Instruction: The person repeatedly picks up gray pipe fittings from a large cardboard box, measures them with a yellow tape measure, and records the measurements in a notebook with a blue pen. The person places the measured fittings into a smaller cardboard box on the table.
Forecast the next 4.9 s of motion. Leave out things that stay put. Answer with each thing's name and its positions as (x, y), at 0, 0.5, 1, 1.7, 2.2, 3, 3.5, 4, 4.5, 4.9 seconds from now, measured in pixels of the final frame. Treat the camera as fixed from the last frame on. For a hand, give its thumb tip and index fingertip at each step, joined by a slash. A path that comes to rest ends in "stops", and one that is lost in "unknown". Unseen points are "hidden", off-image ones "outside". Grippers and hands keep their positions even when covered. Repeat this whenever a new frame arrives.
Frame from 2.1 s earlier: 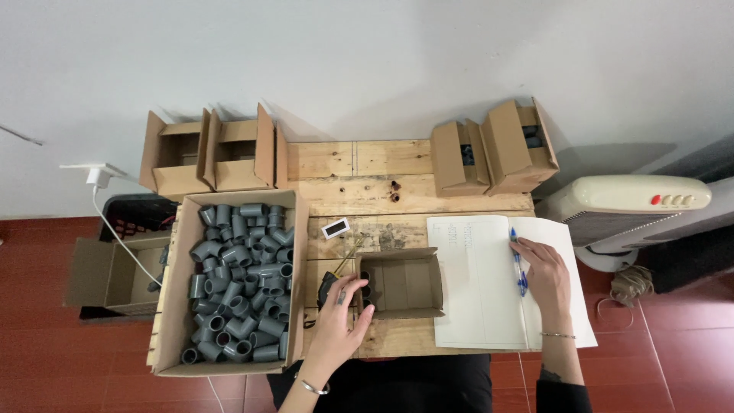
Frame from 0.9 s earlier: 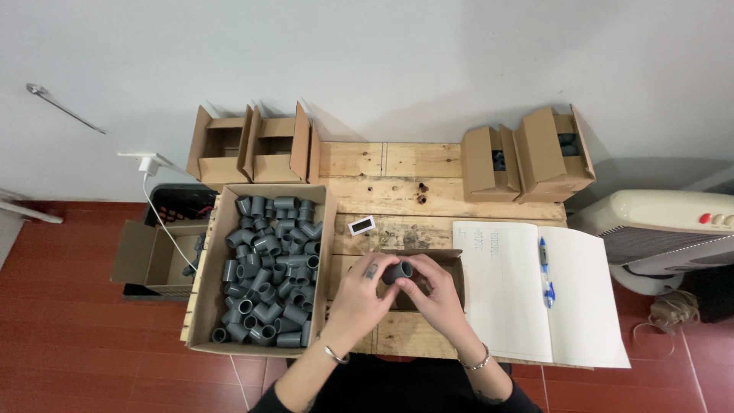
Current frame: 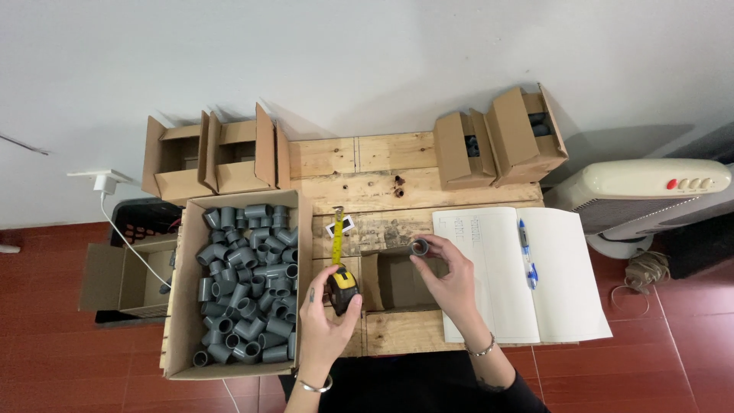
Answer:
yellow and black tape measure: (341, 289) (372, 315) (373, 314) (374, 316) (374, 316) (378, 317) (379, 318) (379, 318) (380, 319) (385, 321)
left hand: (357, 296)/(340, 269) (385, 328)/(381, 284) (386, 328)/(381, 283) (386, 328)/(381, 284) (384, 329)/(379, 285) (389, 331)/(382, 285) (390, 331)/(383, 286) (389, 333)/(382, 286) (391, 335)/(382, 287) (394, 339)/(390, 290)
right hand: (413, 260)/(418, 237) (411, 256)/(412, 233) (411, 255)/(414, 233) (411, 257)/(413, 234) (408, 258)/(410, 234) (413, 256)/(411, 234) (414, 256)/(412, 235) (414, 256)/(411, 235) (424, 247)/(417, 231) (430, 244)/(413, 236)

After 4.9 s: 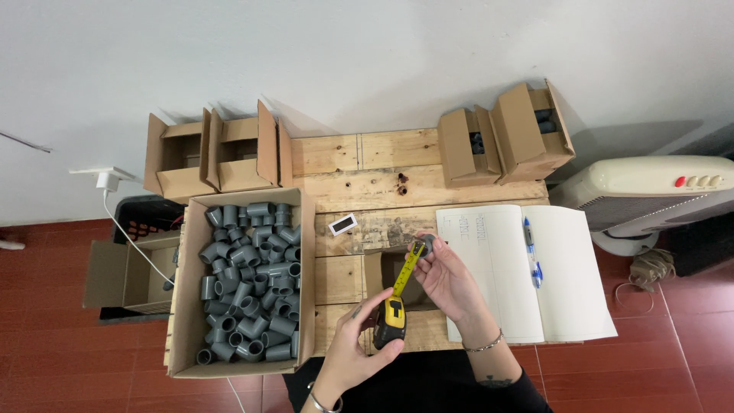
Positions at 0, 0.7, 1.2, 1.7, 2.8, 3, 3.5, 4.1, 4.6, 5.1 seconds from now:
yellow and black tape measure: (390, 321) (390, 322) (389, 322) (396, 321) (400, 320) (400, 320) (399, 320) (343, 285) (343, 282) (337, 289)
gray pipe fitting: (423, 245) (423, 246) (424, 246) (427, 244) (420, 243) (420, 243) (419, 243) (408, 259) (399, 265) (389, 298)
left hand: (400, 340)/(396, 290) (400, 338)/(395, 290) (401, 339)/(395, 290) (405, 338)/(397, 286) (411, 337)/(399, 286) (410, 338)/(400, 285) (410, 337)/(400, 286) (359, 289)/(332, 259) (372, 291)/(371, 262) (377, 304)/(373, 289)
right hand: (436, 243)/(418, 235) (434, 243)/(419, 235) (434, 243)/(418, 235) (427, 250)/(428, 235) (422, 255)/(429, 238) (421, 255)/(429, 238) (422, 255)/(430, 238) (419, 259)/(411, 242) (403, 269)/(398, 251) (390, 290)/(406, 302)

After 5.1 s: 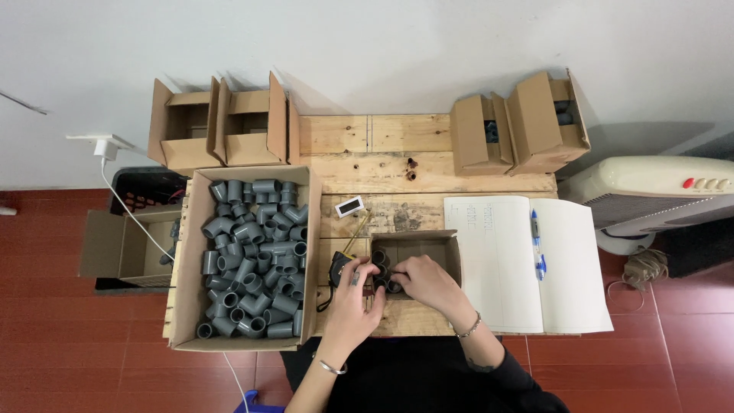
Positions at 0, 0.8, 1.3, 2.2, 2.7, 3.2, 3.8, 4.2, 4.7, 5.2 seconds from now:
blue pen: (538, 244) (539, 250) (484, 218) (486, 214) (538, 243) stops
gray pipe fitting: (235, 189) (235, 189) (235, 189) (235, 189) (235, 189) (235, 189) (227, 192) (250, 200) (390, 252) (421, 237)
left hand: (382, 289)/(379, 274) (384, 288)/(381, 275) (383, 288)/(381, 277) (383, 287)/(381, 276) (383, 288)/(381, 277) (385, 289)/(382, 275) (244, 201)/(227, 192) (266, 208)/(253, 196) (396, 267)/(388, 245) (359, 291)/(353, 255)
right hand: (394, 276)/(410, 288) (537, 236)/(539, 207) (493, 216)/(487, 199) (463, 213)/(463, 217) (540, 234)/(533, 218) (530, 233)/(520, 220) (471, 243)/(460, 236) (470, 236)/(458, 229) (393, 260)/(389, 236) (413, 245)/(415, 224)

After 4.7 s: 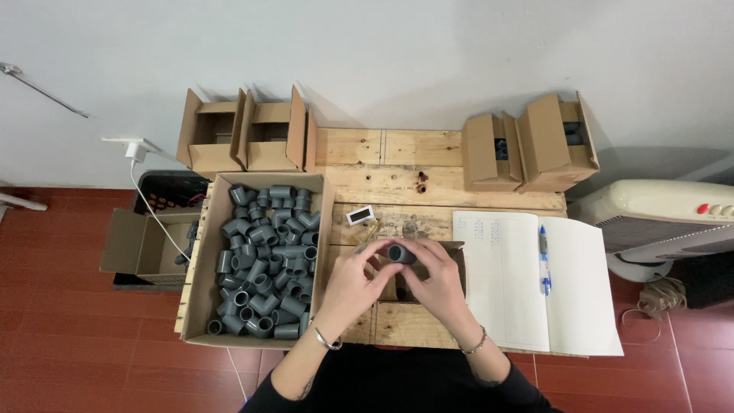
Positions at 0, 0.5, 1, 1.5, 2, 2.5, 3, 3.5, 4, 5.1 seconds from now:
yellow and black tape measure: (353, 276) (355, 276) (377, 288) (387, 303) stops
gray pipe fitting: (399, 254) (429, 243) (432, 242) stops
left hand: (404, 269)/(397, 249) (366, 296)/(363, 260) (390, 301)/(385, 265) (397, 317)/(401, 281) (397, 318)/(398, 274) stops
right hand: (402, 265)/(398, 241) (422, 251)/(424, 231) (425, 251)/(428, 231) (430, 251)/(434, 230) stops

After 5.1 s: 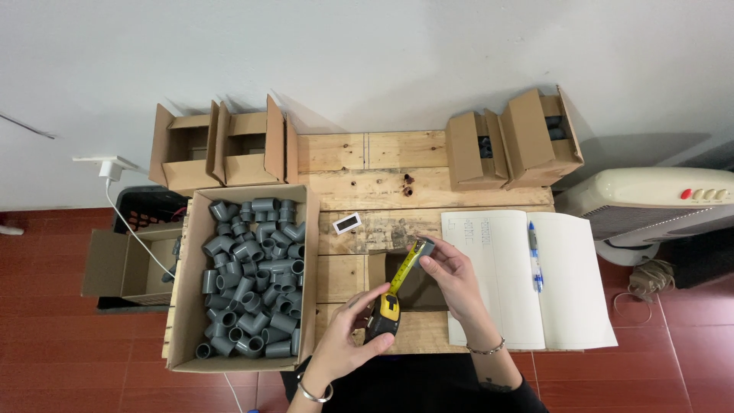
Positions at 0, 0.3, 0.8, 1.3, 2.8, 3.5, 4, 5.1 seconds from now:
yellow and black tape measure: (383, 318) (382, 317) (388, 321) (390, 322) (396, 321) (395, 320) (395, 321) (349, 280)
gray pipe fitting: (423, 247) (426, 247) (428, 250) (429, 249) (425, 244) (425, 245) (426, 246) (406, 264)
left hand: (393, 334)/(392, 285) (391, 334)/(389, 284) (398, 341)/(396, 290) (399, 340)/(398, 289) (406, 338)/(400, 288) (405, 338)/(400, 287) (406, 338)/(400, 287) (362, 299)/(354, 261)
right hand: (421, 259)/(418, 236) (430, 254)/(424, 231) (438, 248)/(423, 238) (438, 250)/(423, 237) (426, 255)/(433, 236) (427, 257)/(434, 240) (427, 257)/(434, 239) (414, 265)/(409, 247)

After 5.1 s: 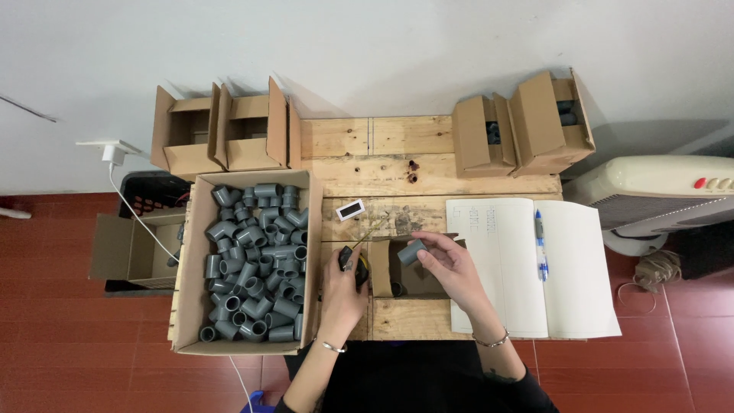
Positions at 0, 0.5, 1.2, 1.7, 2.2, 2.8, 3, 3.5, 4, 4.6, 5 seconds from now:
blue pen: (541, 245) (541, 245) (541, 245) (552, 243) (506, 215) (501, 220) (509, 221) (554, 249) (557, 256) stops
gray pipe fitting: (411, 251) (407, 263) (396, 277) stops
gray pipe fitting: (266, 190) (266, 190) (266, 190) (266, 190) (266, 190) (266, 190) (266, 190) (266, 190) (266, 190) (266, 195) (322, 210)
left hand: (365, 285)/(358, 247) (402, 294)/(393, 258) (403, 299)/(391, 260) (403, 299)/(392, 261) (405, 300)/(394, 262) (406, 299)/(395, 262) (405, 299)/(395, 262) (405, 300)/(395, 263) (393, 302)/(382, 263) (284, 196)/(253, 196) (331, 228)/(314, 203)
right hand: (418, 252)/(414, 234) (401, 271)/(399, 255) (495, 231)/(489, 223) (548, 235)/(544, 217) (478, 212)/(474, 209) (474, 214)/(471, 215) (480, 213)/(477, 212) (553, 241)/(541, 222) (540, 254)/(523, 235) (472, 271)/(454, 265) (449, 261)/(434, 248)

